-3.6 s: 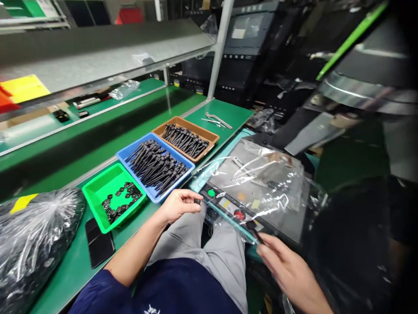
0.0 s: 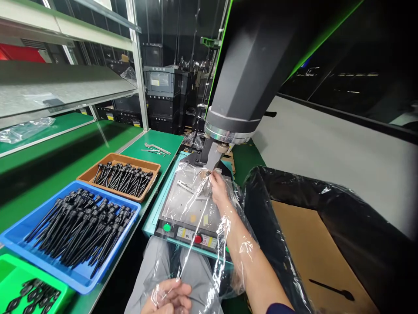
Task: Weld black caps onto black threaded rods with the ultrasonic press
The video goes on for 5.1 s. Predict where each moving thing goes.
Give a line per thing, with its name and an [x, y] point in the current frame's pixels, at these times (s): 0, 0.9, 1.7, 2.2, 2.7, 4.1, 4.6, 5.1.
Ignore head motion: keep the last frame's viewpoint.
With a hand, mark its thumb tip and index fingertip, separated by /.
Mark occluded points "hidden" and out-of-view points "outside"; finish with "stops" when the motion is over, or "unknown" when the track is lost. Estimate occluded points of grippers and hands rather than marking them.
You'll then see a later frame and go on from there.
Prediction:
clear plastic film: hidden [194, 233] [196, 213] [199, 208] [199, 208] [197, 237] hidden hidden
right hand: [210, 174]/[209, 170] [220, 208]/[218, 199] [222, 214]/[219, 206] [236, 242]/[241, 234] [231, 248]/[243, 237] [215, 250]/[212, 243] [205, 200]/[206, 189] [207, 174]/[206, 171]

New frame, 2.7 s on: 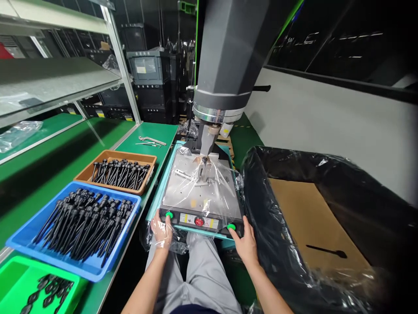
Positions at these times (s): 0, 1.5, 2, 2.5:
clear plastic film: [199, 192] [197, 221] hidden hidden
left hand: [167, 216]/[158, 209] [170, 282]/[207, 263] unknown
right hand: [232, 227]/[243, 215] [216, 231]/[214, 225] [203, 186]/[204, 176] [202, 160]/[202, 157]

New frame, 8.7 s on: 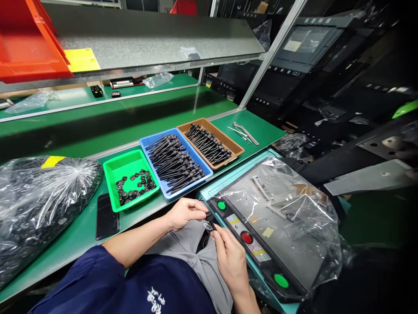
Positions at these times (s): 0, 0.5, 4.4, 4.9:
clear plastic film: [287, 212] [287, 212] [306, 252] [298, 241]
black threaded rod: [214, 227] [217, 229] [316, 200] [316, 200]
left hand: [208, 217]/[207, 213] [216, 219]/[218, 217] unknown
right hand: [215, 233]/[209, 226] [216, 231]/[209, 228] [276, 229]/[269, 211] [286, 215]/[282, 205]

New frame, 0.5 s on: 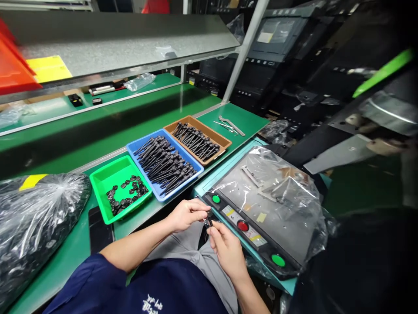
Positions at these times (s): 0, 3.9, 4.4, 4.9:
clear plastic film: [271, 192] [292, 232] [285, 223] [262, 208]
black threaded rod: [212, 224] [297, 182] stops
right hand: [211, 227]/[205, 224] [266, 215]/[258, 198] [274, 200]/[269, 191] [281, 205]/[288, 193]

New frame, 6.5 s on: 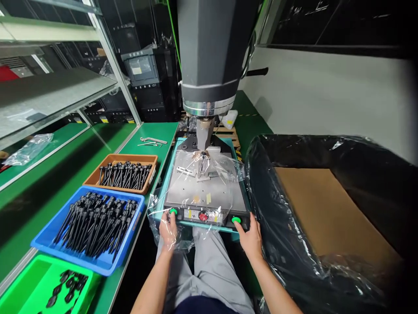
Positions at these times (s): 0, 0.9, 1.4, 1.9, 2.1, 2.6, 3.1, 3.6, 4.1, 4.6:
clear plastic film: [199, 188] [199, 188] [199, 188] [199, 188] [200, 205] [201, 208] [201, 196] [200, 186] stops
black threaded rod: [201, 167] [201, 167] [201, 167] [201, 167] [201, 167] [202, 164] [213, 165] [262, 234] [196, 242] [170, 248]
left hand: [173, 212]/[170, 210] [178, 228]/[177, 229] [178, 228]/[178, 229] [193, 259]/[194, 244] [182, 256]/[192, 249] [179, 276]/[186, 262] [183, 255]/[189, 250] outside/[220, 309] [201, 252]/[207, 247] [180, 267]/[175, 275]

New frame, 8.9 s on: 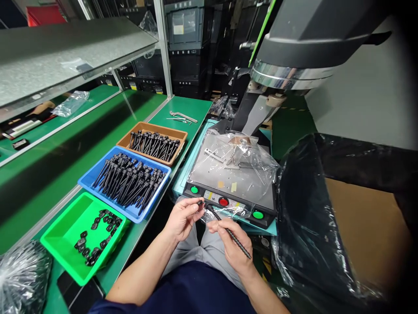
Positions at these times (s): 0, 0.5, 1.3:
black threaded rod: [230, 234] [207, 221] [208, 223]
right hand: [219, 228]/[216, 225] [210, 226]/[207, 221] [211, 227]/[206, 221]

